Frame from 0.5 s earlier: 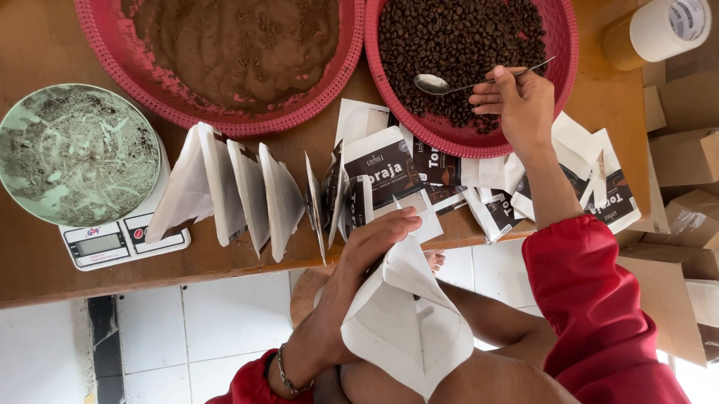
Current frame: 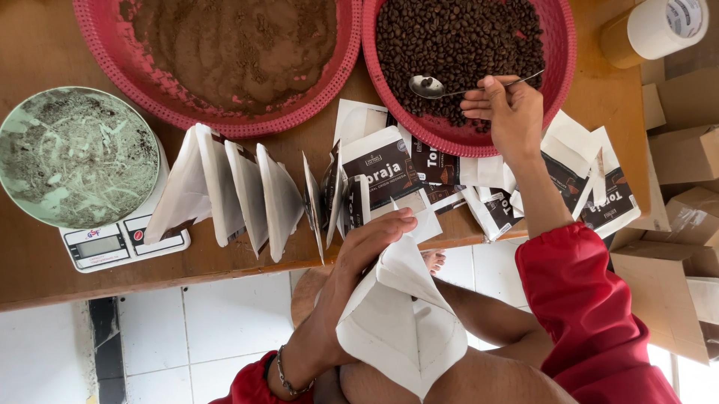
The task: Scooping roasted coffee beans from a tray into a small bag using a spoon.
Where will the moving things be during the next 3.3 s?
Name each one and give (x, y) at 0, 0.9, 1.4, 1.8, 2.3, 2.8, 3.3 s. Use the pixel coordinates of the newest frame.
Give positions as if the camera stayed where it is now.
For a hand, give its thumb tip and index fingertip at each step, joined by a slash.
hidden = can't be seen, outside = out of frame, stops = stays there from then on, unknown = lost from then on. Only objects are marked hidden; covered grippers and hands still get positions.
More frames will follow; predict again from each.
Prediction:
metal spoon: (461, 93) (479, 81) (466, 91) (464, 89) (461, 87) (472, 101) (489, 106)
right hand: (488, 78)/(479, 85) (499, 99)/(488, 86) (499, 75)/(483, 87) (488, 71)/(480, 84) (482, 71)/(476, 79) (491, 97)/(486, 97) (512, 97)/(506, 100)

